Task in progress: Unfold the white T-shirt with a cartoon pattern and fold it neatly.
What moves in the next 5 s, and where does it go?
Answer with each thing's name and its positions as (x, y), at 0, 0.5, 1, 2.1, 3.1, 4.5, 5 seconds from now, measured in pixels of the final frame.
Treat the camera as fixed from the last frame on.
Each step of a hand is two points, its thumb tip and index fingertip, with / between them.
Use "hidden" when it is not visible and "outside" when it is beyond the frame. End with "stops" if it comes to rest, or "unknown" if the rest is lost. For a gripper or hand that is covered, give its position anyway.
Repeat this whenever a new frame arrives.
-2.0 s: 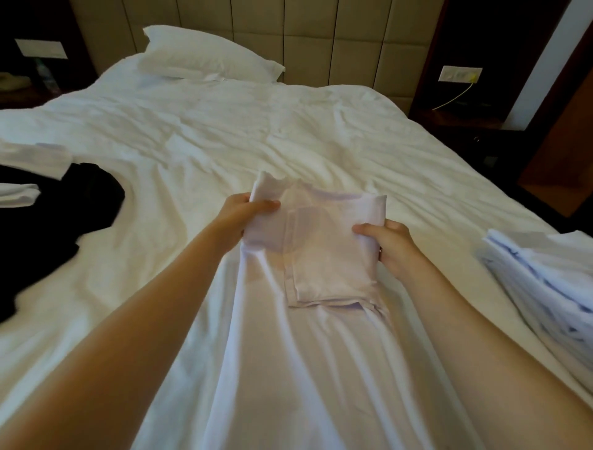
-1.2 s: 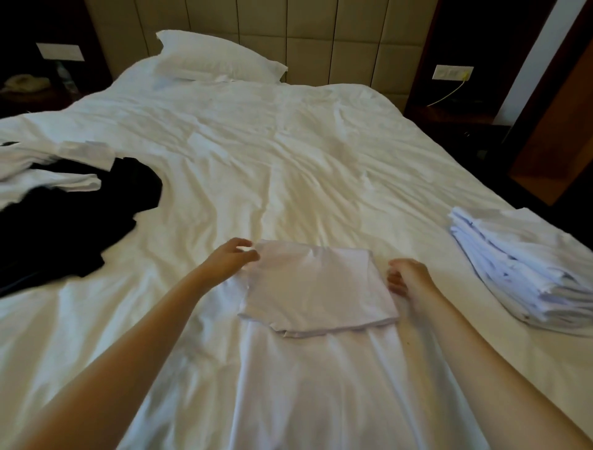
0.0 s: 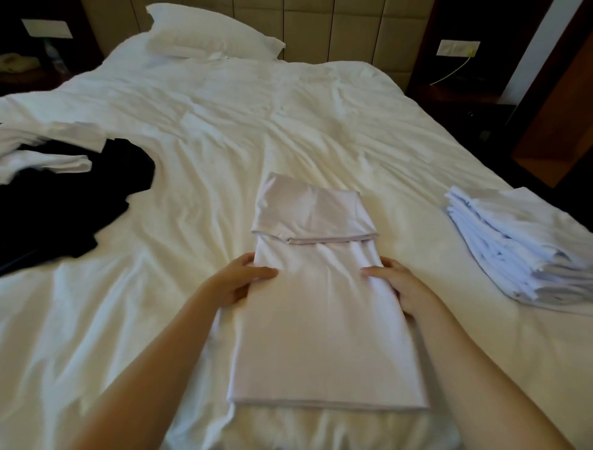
white T-shirt with hidden cartoon pattern: (321, 292) (320, 296) (322, 326) (321, 278) (319, 277) (327, 298) (323, 310)
left hand: (278, 275)/(275, 264) (274, 341)/(259, 304) (258, 392)/(244, 340) (255, 299)/(248, 322) (258, 269)/(228, 256) (265, 259)/(269, 246) (232, 300)/(240, 279)
right hand: (359, 272)/(366, 262) (368, 349)/(385, 316) (401, 412)/(399, 365) (386, 317)/(410, 335) (381, 271)/(407, 261) (395, 268)/(393, 253) (405, 290)/(402, 286)

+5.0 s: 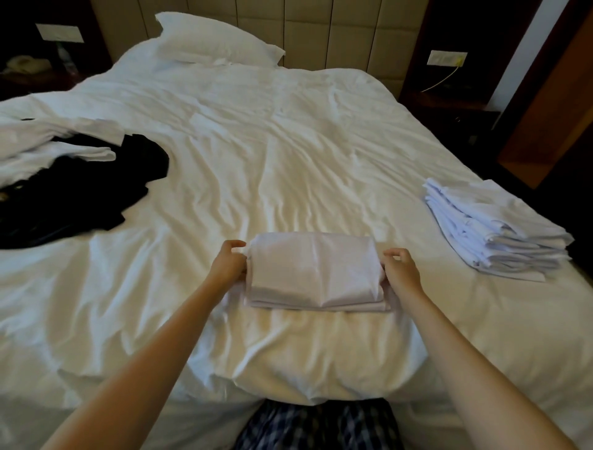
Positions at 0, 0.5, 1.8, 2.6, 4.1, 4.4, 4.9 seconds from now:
white T-shirt with hidden cartoon pattern: (315, 271) (316, 271) (329, 283) (339, 290) (415, 226) stops
left hand: (240, 264)/(246, 248) (268, 251)/(246, 231) (299, 292)/(298, 279) (334, 307)/(323, 281) (408, 245)/(377, 215) (393, 237)/(367, 207) (301, 213)/(289, 183)
right hand: (382, 256)/(380, 255) (369, 269)/(384, 261) (371, 283)/(376, 284) (383, 304)/(389, 308) (420, 253)/(434, 265) (422, 256)/(437, 254) (345, 225)/(345, 211)

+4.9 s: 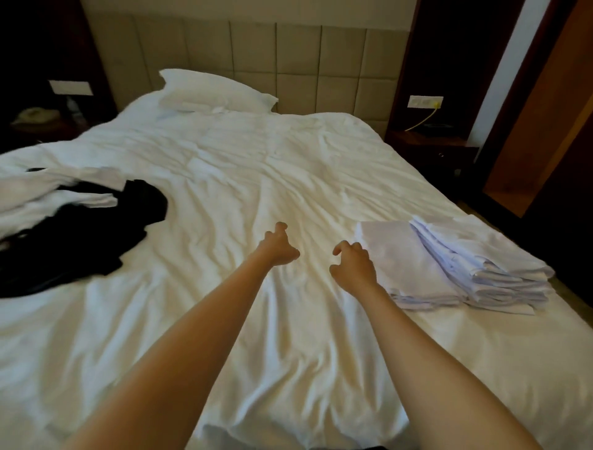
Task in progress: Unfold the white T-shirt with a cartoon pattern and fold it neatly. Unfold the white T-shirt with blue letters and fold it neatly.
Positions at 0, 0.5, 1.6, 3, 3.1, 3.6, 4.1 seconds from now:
white T-shirt with blue letters: (42, 195) (42, 195) outside (224, 260) (235, 264) (244, 284) (255, 271)
left hand: (294, 253)/(282, 225) (176, 251)/(164, 231) (26, 226)/(38, 220) (181, 229)/(182, 226) (188, 221)/(184, 230) (181, 263)/(190, 251) (178, 178)/(170, 203)
right hand: (336, 264)/(336, 250) (227, 252)/(225, 241) (133, 269)/(128, 259) (308, 195)/(313, 208) (314, 190)/(322, 205) (326, 211)/(323, 207) (339, 181)/(337, 192)

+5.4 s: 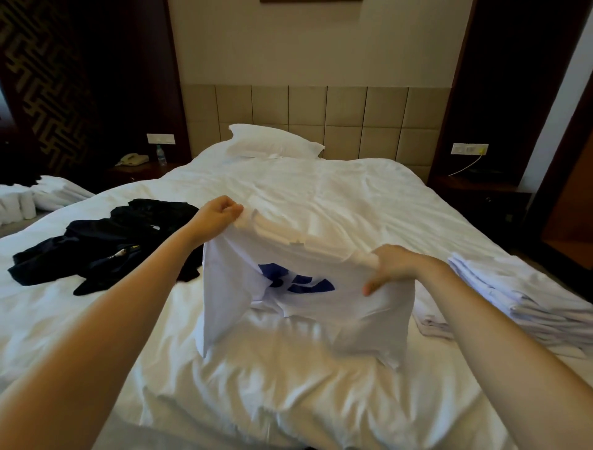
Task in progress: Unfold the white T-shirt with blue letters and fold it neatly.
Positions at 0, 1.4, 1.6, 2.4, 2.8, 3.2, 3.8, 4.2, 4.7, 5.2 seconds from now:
white T-shirt with blue letters: (306, 288) (335, 323) (334, 358) (304, 337) (305, 310) (309, 317) (303, 324) (301, 321) (301, 318) (314, 322)
left hand: (243, 205)/(239, 213) (270, 227)/(249, 237) (270, 244)/(264, 250) (258, 228)/(252, 233) (264, 219)/(263, 221) (287, 234)/(285, 227) (368, 293)/(373, 285) (363, 248)/(367, 254) (411, 259)/(417, 259) (347, 257)/(349, 253)
right hand: (358, 289)/(369, 272) (375, 255)/(377, 264) (364, 246)/(368, 252) (359, 252)/(363, 255) (358, 234)/(355, 238) (362, 245)/(360, 240) (377, 265)/(383, 269) (391, 256)/(393, 258) (418, 249)/(432, 261) (414, 262)/(427, 246)

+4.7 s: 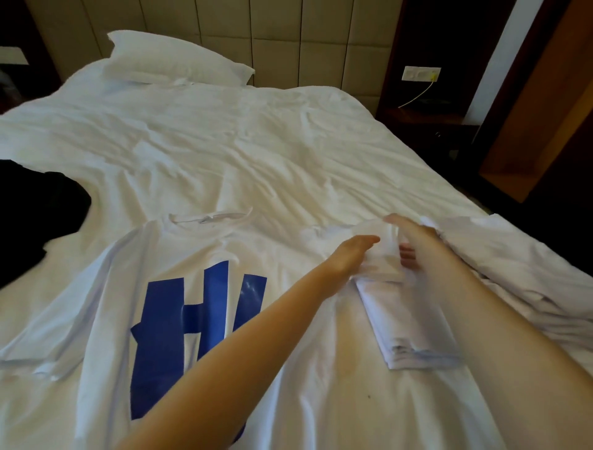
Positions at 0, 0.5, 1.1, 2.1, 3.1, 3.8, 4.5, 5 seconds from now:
white T-shirt with blue letters: (204, 353) (225, 354) (225, 354) (230, 353) (204, 387) (201, 434) outside outside
left hand: (370, 241)/(378, 238) (269, 250)/(274, 239) (81, 346)/(65, 303) outside outside outside outside outside
right hand: (378, 220)/(397, 235) (374, 243)/(391, 216) (163, 303)/(158, 288) (98, 364)/(106, 344) outside/(235, 427) outside outside outside

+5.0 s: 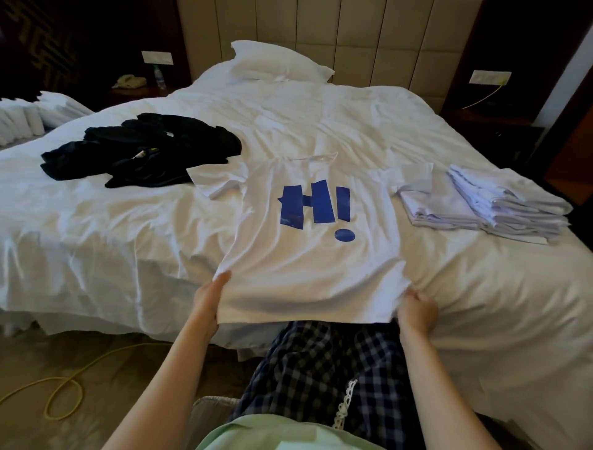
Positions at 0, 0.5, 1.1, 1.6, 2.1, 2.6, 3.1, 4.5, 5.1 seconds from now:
white T-shirt with blue letters: (315, 239) (319, 244) (320, 248) (321, 248) (314, 248) (314, 248) (313, 234) (343, 246) (346, 240)
left hand: (232, 272)/(228, 280) (222, 288)/(221, 295) (214, 298)/(215, 305) (218, 299)/(217, 312) (215, 261)/(210, 258) (222, 200)/(221, 207) (225, 170)/(232, 175) (334, 173)/(341, 165) (347, 155)/(341, 157)
right hand: (413, 300)/(399, 299) (439, 307)/(427, 309) (434, 327)/(441, 326) (454, 350)/(453, 336) (414, 271)/(412, 262) (326, 206)/(322, 200) (308, 199)/(303, 193) (378, 179)/(381, 185) (394, 167)/(393, 175)

